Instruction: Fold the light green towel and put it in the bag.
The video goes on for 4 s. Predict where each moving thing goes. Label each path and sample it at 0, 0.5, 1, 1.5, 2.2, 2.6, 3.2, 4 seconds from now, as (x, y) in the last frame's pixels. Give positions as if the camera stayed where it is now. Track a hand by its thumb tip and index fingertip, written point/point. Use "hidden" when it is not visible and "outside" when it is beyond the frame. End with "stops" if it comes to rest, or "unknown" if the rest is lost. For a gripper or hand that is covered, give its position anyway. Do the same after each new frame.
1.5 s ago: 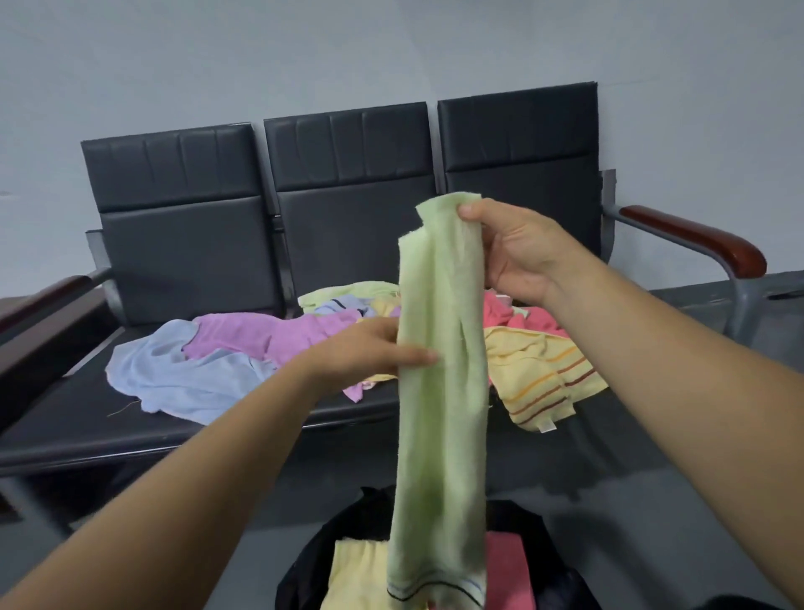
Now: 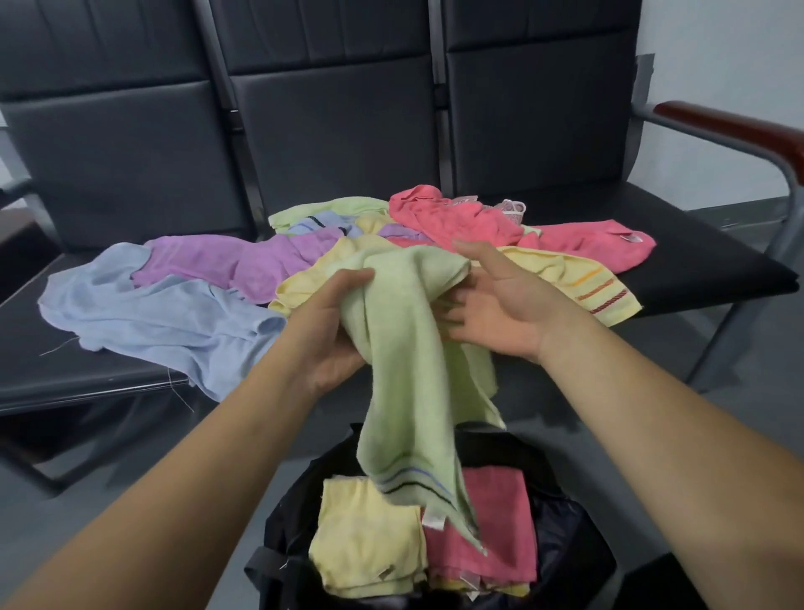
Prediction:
light green striped towel: (408, 365) (392, 350) (388, 365) (415, 326) (408, 316) (390, 350) (398, 333) (395, 334)
left hand: (380, 277)/(400, 272) (372, 316)/(386, 296) (366, 288)/(385, 275) (350, 271)/(365, 262) (361, 253)/(368, 238) (389, 265)/(364, 256) (349, 252)/(377, 257) (342, 285)/(357, 268)
right hand: (445, 252)/(418, 267) (458, 255)/(444, 257) (450, 249)/(430, 249) (473, 240)/(465, 238) (448, 239)/(455, 223) (406, 271)/(415, 222) (443, 279)/(421, 259) (445, 278)/(447, 254)

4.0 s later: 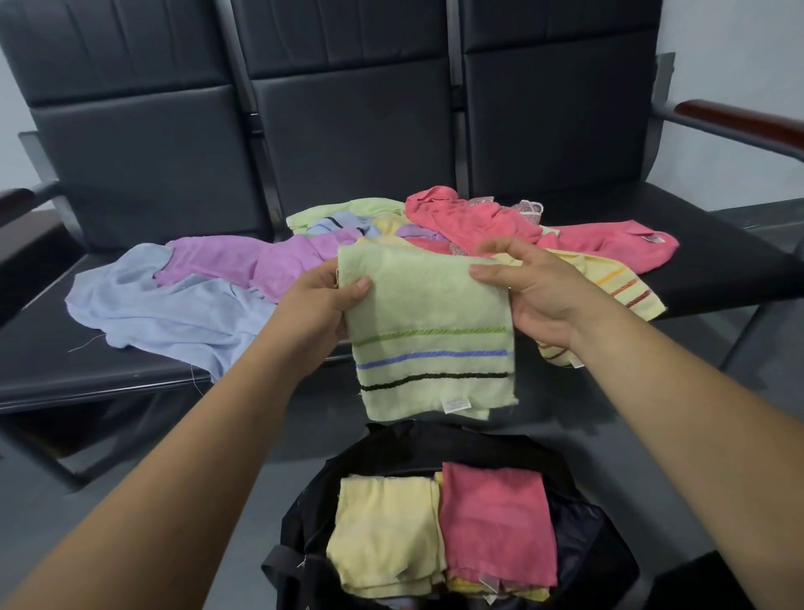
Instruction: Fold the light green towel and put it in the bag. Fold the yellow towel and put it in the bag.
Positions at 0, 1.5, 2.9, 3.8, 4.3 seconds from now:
light green striped towel: (430, 330) (430, 320) (502, 511) (519, 513) (519, 513)
yellow striped towel: (597, 279) (597, 279) (597, 279) (597, 279) (454, 237)
left hand: (367, 283)/(381, 266) (379, 268)/(372, 274) (460, 491)/(457, 470) (451, 304)/(457, 307) (398, 284)/(392, 264)
right hand: (471, 276)/(472, 252) (482, 283)/(484, 277) (524, 489)/(536, 488) (516, 308)/(512, 313) (466, 280)/(470, 265)

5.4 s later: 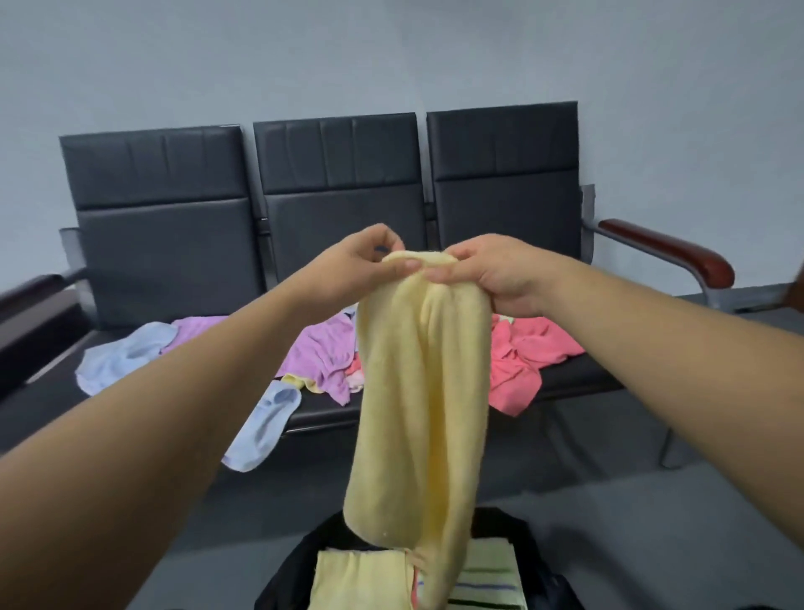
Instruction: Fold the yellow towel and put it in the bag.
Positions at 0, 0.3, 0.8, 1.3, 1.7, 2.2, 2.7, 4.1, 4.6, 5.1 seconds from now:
yellow striped towel: (421, 409) (422, 393) (381, 427) (402, 443) (407, 444) (423, 447) (424, 416) (433, 376) (431, 406) (409, 412)
left hand: (425, 265)/(407, 265) (375, 301)/(387, 298) (387, 296)/(393, 297) (350, 336)/(313, 327) (338, 324)/(333, 316) (398, 302)/(395, 311) (394, 313)/(357, 320) (426, 314)/(424, 304) (410, 313)/(436, 314) (380, 334)/(391, 333)
right hand: (423, 278)/(419, 282) (464, 232)/(454, 227) (432, 309)/(427, 317) (468, 303)/(481, 305) (517, 297)/(517, 301) (454, 288)/(440, 292) (445, 274)/(445, 279) (450, 210)/(440, 216) (443, 300)/(434, 307) (421, 349)/(411, 345)

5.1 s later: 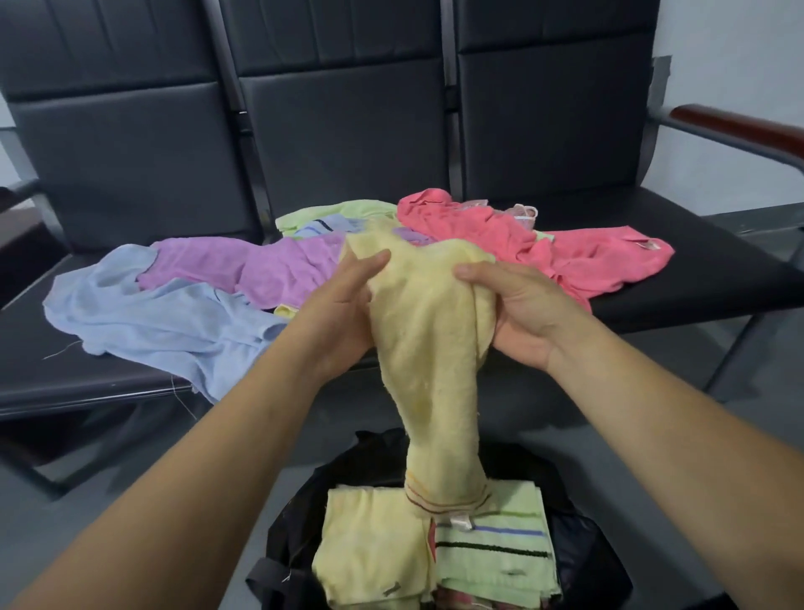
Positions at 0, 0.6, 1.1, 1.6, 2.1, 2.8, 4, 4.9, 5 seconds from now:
yellow striped towel: (431, 358) (415, 366) (414, 368) (440, 355) (433, 373) (440, 346) (426, 363) (425, 338) (437, 350)
left hand: (392, 256)/(406, 255) (382, 260)/(404, 262) (344, 279)/(360, 285) (366, 286)/(376, 297) (349, 270)/(364, 264) (361, 274)/(359, 268) (397, 250)/(395, 252) (383, 279)/(392, 251) (380, 295)/(391, 266)
right hand: (450, 277)/(435, 272) (452, 271)/(420, 282) (457, 278)/(448, 274) (487, 250)/(478, 246) (481, 257)/(470, 250) (499, 250)/(497, 244) (420, 281)/(436, 223) (452, 294)/(430, 290) (465, 294)/(442, 289)

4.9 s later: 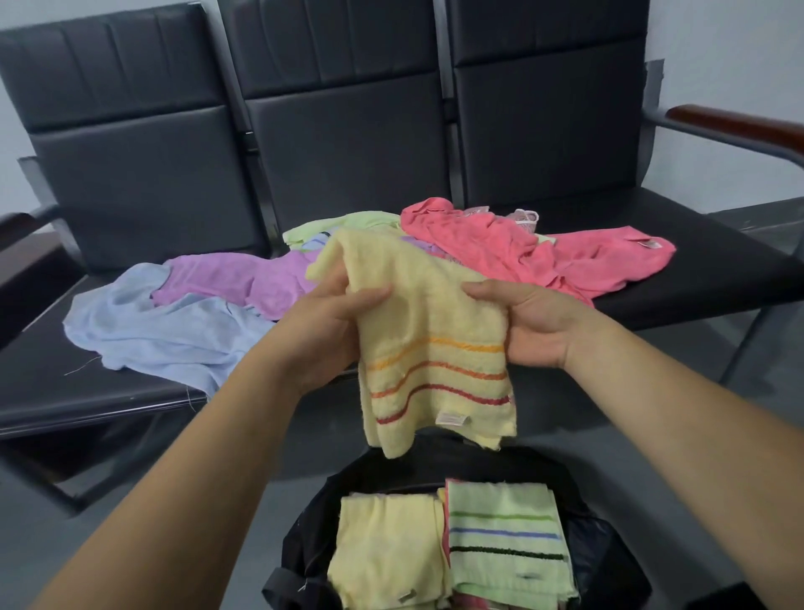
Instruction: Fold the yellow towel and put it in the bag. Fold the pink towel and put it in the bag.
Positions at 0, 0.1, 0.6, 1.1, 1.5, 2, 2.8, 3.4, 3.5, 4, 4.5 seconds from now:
yellow striped towel: (430, 340) (442, 351) (434, 348) (440, 328) (445, 330) (447, 396) (388, 514) (388, 542) (397, 520) stops
pink towel: (492, 248) (492, 248) (492, 248) (492, 248) (492, 248) (492, 248) (492, 248) (492, 248) (492, 248) (492, 248) (495, 216)
left hand: (388, 285)/(395, 259) (385, 301)/(395, 273) (365, 281)/(372, 293) (370, 284)/(377, 287) (362, 275)/(376, 279) (410, 368)/(397, 340) (359, 500)/(346, 465) (345, 492)/(346, 501) (355, 448)/(355, 457) (395, 301)/(404, 300) (464, 315)/(454, 297)
right hand: (454, 297)/(433, 295) (466, 297)/(445, 294) (483, 294)/(463, 289) (488, 274)/(478, 270) (491, 263)/(500, 266) (480, 355)/(480, 331) (424, 505)/(434, 470) (447, 480)/(447, 484) (450, 433)/(448, 436) (491, 285)/(495, 289) (518, 300)/(520, 305)

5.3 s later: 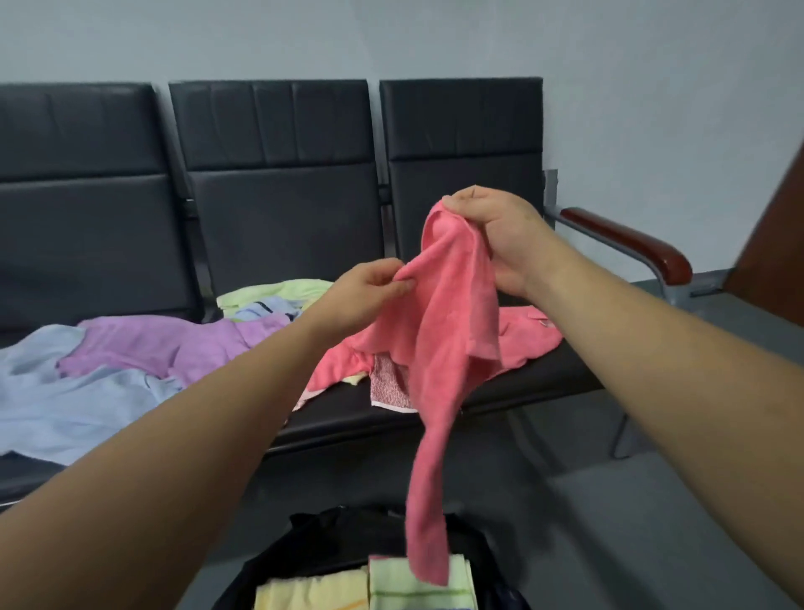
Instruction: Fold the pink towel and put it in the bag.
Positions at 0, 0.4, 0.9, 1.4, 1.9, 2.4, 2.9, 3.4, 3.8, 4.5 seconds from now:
pink towel: (446, 327) (379, 303) (424, 462) (362, 367) (336, 433) (337, 439) (352, 453) (346, 467) (327, 497) (345, 472)
left hand: (411, 285)/(414, 292) (332, 157)/(363, 166) (395, 242)/(402, 271) (318, 270)/(340, 243) (263, 197)/(286, 229) (197, 239)/(205, 283) (231, 277)/(222, 297) (266, 314)/(291, 292) (329, 282)/(323, 292) (334, 361)/(355, 355)
right hand: (438, 202)/(447, 213) (497, 233)/(490, 231) (392, 221)/(389, 220) (414, 232)/(402, 230) (444, 352)/(461, 347) (454, 368)/(487, 367) (495, 278)/(491, 271) (472, 274)/(451, 273) (310, 326)/(332, 332) (379, 290)/(379, 291)

